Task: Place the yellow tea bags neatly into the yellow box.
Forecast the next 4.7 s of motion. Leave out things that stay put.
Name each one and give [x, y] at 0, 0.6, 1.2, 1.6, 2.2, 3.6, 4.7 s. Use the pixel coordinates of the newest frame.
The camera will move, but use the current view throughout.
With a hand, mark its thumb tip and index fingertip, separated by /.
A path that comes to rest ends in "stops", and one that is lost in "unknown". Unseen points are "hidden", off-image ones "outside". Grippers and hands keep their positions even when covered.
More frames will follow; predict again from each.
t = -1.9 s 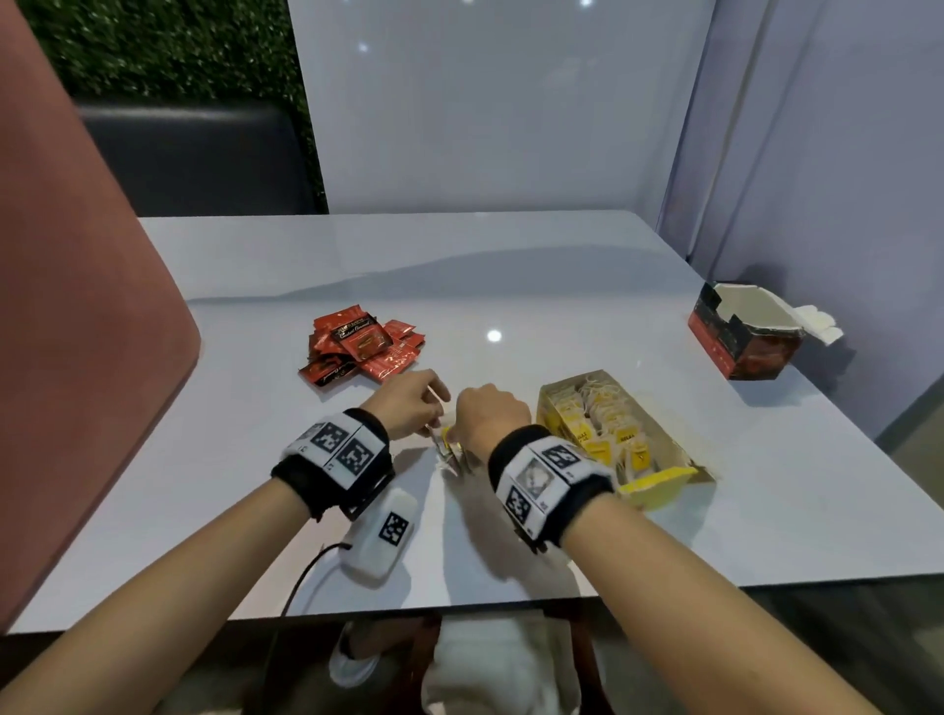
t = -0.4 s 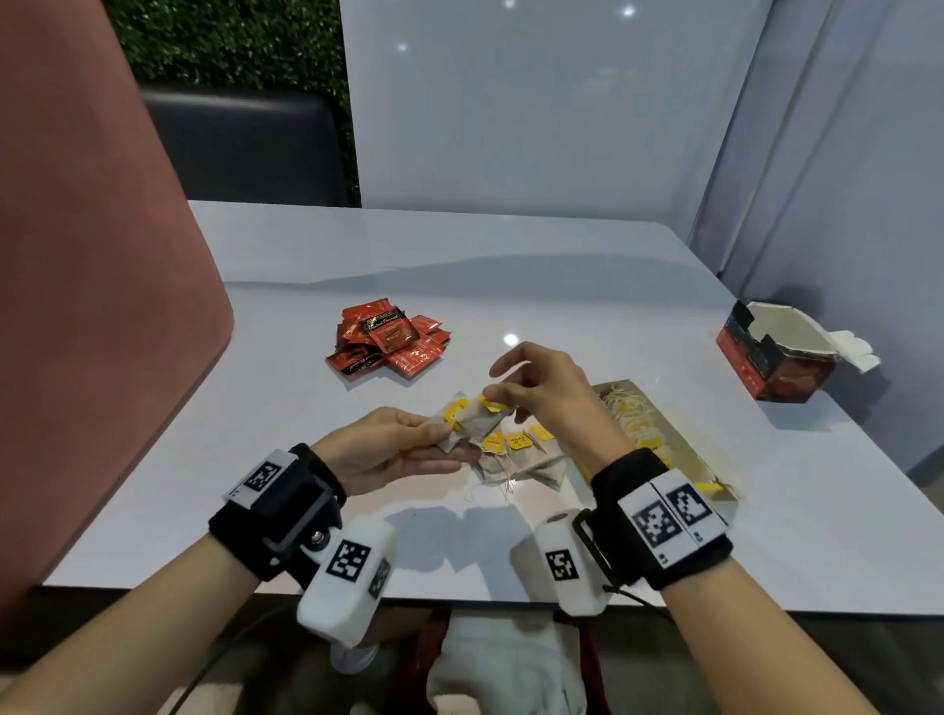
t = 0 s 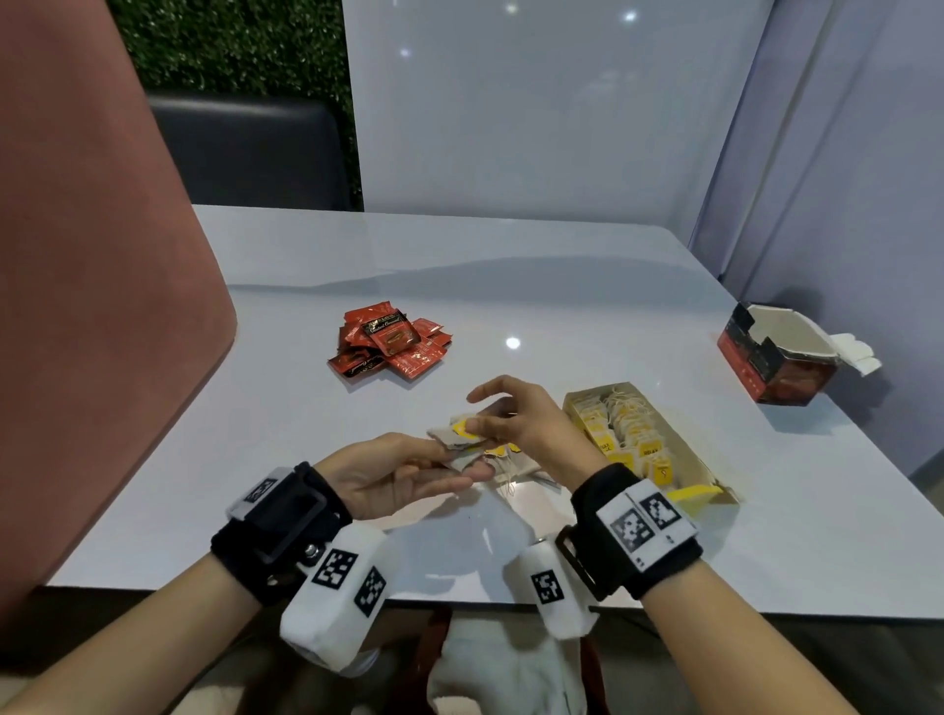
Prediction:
stack of yellow tea bags: [459, 444] [455, 451] [412, 433] [416, 449] [425, 448] [470, 440] [663, 470]
left hand: [455, 453]/[484, 451] [452, 433]/[475, 457] [414, 435]/[436, 438] [423, 448]/[440, 439] [438, 428]/[457, 432] [455, 383]/[509, 414] [622, 500]/[633, 478]
right hand: [463, 423]/[467, 401] [458, 430]/[448, 410] [490, 411]/[468, 400] [502, 388]/[492, 387] [435, 441]/[445, 453] [462, 421]/[478, 418] [670, 479]/[654, 457]

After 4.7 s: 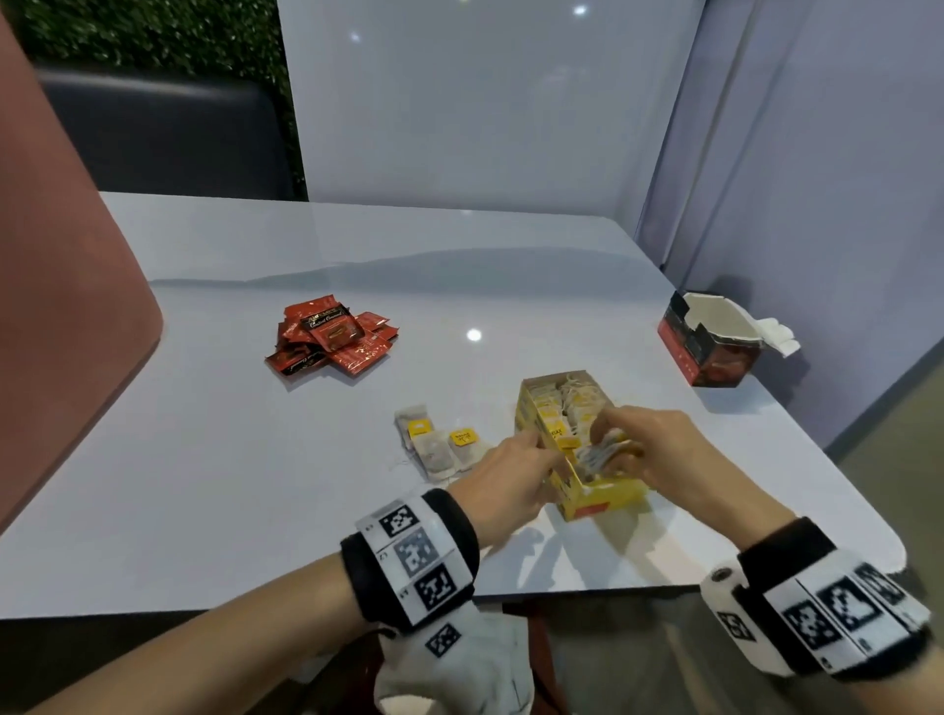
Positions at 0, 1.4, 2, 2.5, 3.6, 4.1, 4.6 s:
stack of yellow tea bags: [425, 441] [425, 441] [424, 439] [378, 411] [364, 436] [350, 445] [382, 426]
yellow-tagged tea bag: hidden hidden hidden [434, 458] [434, 458] [425, 450] [404, 435]
left hand: [561, 487]/[572, 465] [414, 387]/[439, 376] [419, 408]/[416, 404] [390, 418]/[403, 414] [376, 418]/[397, 426] [367, 414]/[380, 433] [396, 398]/[432, 406]
right hand: [608, 464]/[592, 444] [577, 428]/[547, 404] [475, 431]/[473, 416] [459, 387]/[444, 382] [423, 406]/[423, 399] [454, 438]/[450, 428] [422, 441]/[407, 432]

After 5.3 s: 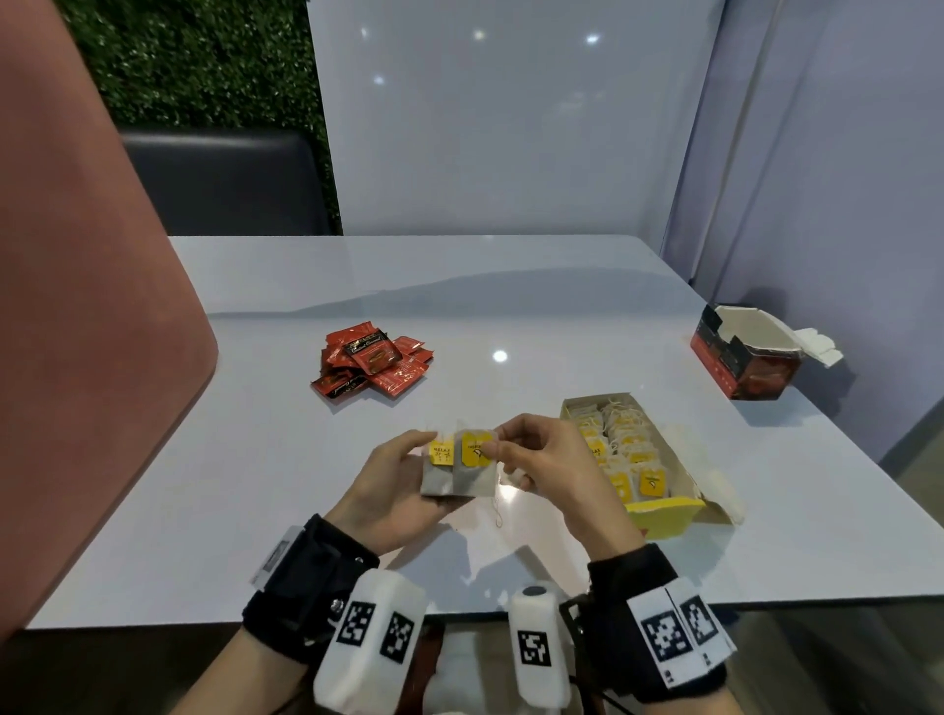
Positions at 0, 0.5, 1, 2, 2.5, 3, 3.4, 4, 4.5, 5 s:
stack of yellow tea bags: [441, 466] [406, 447] [401, 453] [405, 436] [403, 445] [434, 459] [431, 455] [450, 467] [458, 461] [598, 397]
yellow-tagged tea bag: hidden [473, 470] [459, 429] hidden hidden hidden hidden hidden hidden hidden
yellow-tagged tea bag: hidden hidden [524, 475] [524, 475] [493, 443] [454, 402] [458, 436] [463, 429] hidden hidden
left hand: [443, 428]/[490, 438] [417, 441]/[430, 437] [382, 396]/[433, 444] [421, 429]/[430, 428] [432, 438]/[425, 438] [413, 401]/[466, 443] [418, 406]/[474, 430] [446, 410]/[490, 447] [481, 465]/[494, 464] [600, 427]/[550, 323]
right hand: [482, 442]/[487, 444] [474, 443]/[482, 431] [462, 424]/[460, 418] [439, 398]/[436, 373] [513, 454]/[509, 448] [455, 399]/[456, 399] [481, 437]/[466, 432] [470, 430]/[462, 385] [467, 440]/[448, 390] [583, 430]/[567, 394]

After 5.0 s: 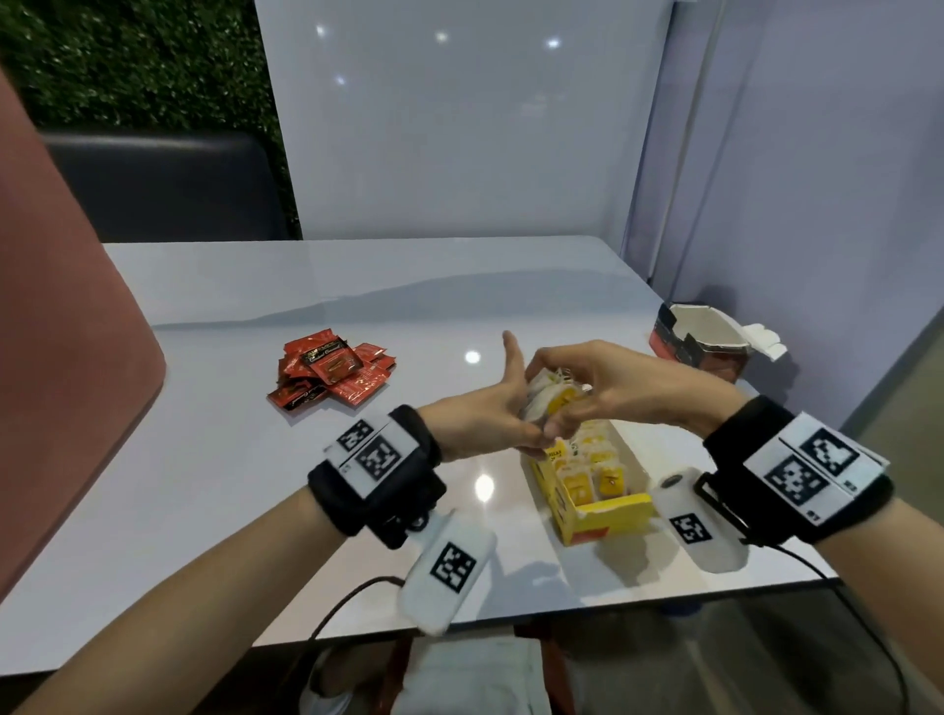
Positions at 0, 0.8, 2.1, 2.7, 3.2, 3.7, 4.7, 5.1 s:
yellow tea box: [587, 475] [587, 475] [587, 475] [608, 463] [479, 469] [457, 459] stops
stack of yellow tea bags: [553, 401] [635, 458] hidden hidden hidden hidden hidden hidden
left hand: [556, 430]/[506, 328] [577, 485]/[607, 498] [557, 431]/[579, 422] [559, 414]/[559, 387] [426, 490]/[411, 454] [400, 481]/[402, 430] [410, 494]/[389, 439] [412, 496]/[392, 437]
right hand: [539, 435]/[523, 399] [635, 468]/[615, 441] [627, 466]/[603, 446] [657, 489]/[661, 532] [538, 443]/[553, 464] [524, 436]/[514, 427] [499, 425]/[482, 413] [504, 462]/[483, 441]

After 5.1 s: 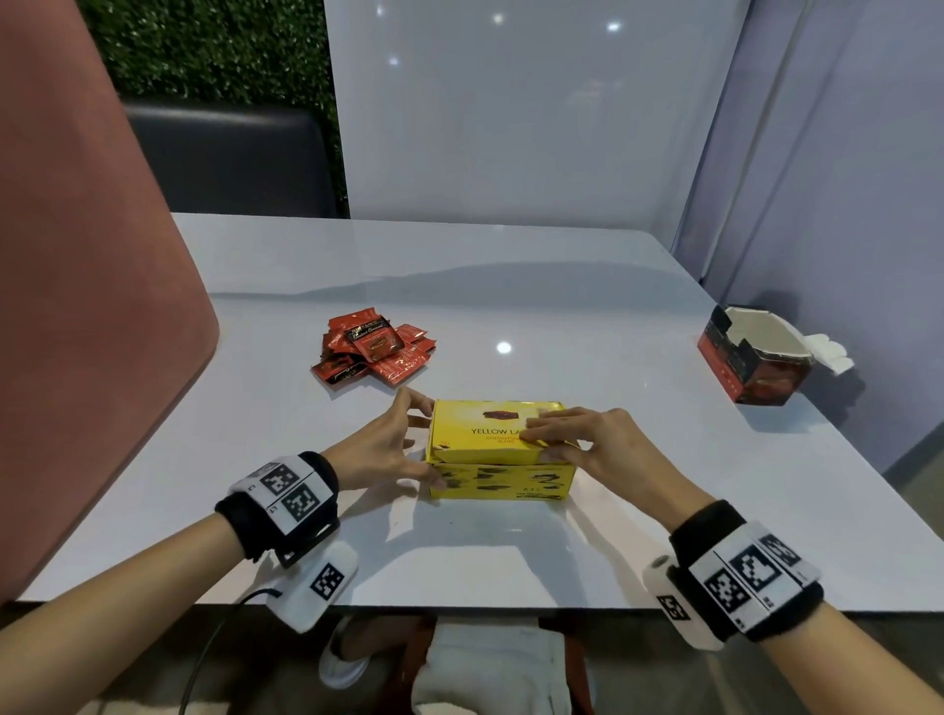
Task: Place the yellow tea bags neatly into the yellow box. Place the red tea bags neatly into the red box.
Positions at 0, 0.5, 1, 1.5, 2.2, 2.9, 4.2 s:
yellow tea box: [500, 451] [501, 451] [498, 425] [520, 336] [526, 320] stops
red and black tea box: [757, 355] [757, 355] [757, 355] [698, 376] [562, 422] [549, 410] [559, 421]
pile of red tea bags: [372, 349] [372, 349] [372, 349] [372, 349] [372, 349] [388, 354] [368, 488]
left hand: [446, 478]/[431, 418] [450, 474]/[484, 412] [430, 431]/[480, 401] [483, 333]/[501, 324] [424, 315]/[416, 274] [411, 381]/[410, 335] [380, 357]/[354, 340]
right hand: [541, 454]/[521, 431] [541, 461]/[519, 449] [686, 347]/[683, 334] [727, 394]/[727, 393] [596, 427]/[592, 430] [560, 508]/[545, 423] [411, 518]/[429, 455]

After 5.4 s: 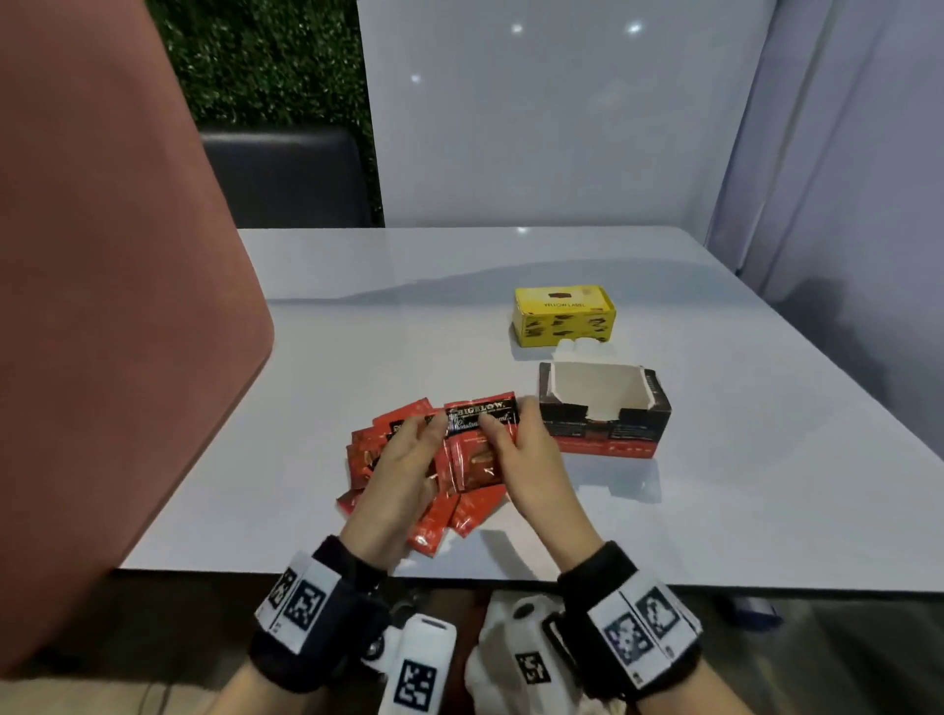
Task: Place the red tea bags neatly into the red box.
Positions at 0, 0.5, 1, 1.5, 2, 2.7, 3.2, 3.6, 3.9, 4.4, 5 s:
stack of red tea bags: [481, 439] [355, 441] [354, 456] [431, 424] [454, 426] [444, 419] [414, 406] [396, 419] [419, 403] [433, 415] [433, 429]
red tea bag: hidden hidden [438, 442] [438, 430] [461, 431] [538, 387] hidden hidden hidden hidden hidden
red tea bag: hidden hidden hidden hidden hidden [472, 472] [472, 472] [472, 472] [483, 470] [550, 404] [457, 410]
left hand: [453, 419]/[462, 403] [355, 413]/[395, 426] [365, 413]/[394, 401] [435, 365]/[482, 387] [462, 391]/[492, 403] [460, 400]/[491, 411] [432, 381]/[459, 383] [404, 376]/[444, 394] [452, 367]/[467, 381] [441, 372]/[474, 396] [447, 377]/[482, 401]
right hand: [482, 407]/[494, 405] [421, 463]/[428, 425] [440, 441]/[447, 426] [442, 432]/[430, 406] [447, 464]/[450, 383] [558, 362]/[572, 334] [454, 384]/[467, 389] [496, 468]/[504, 445] [508, 461]/[513, 456] [515, 366]/[509, 348] [442, 341]/[419, 326]

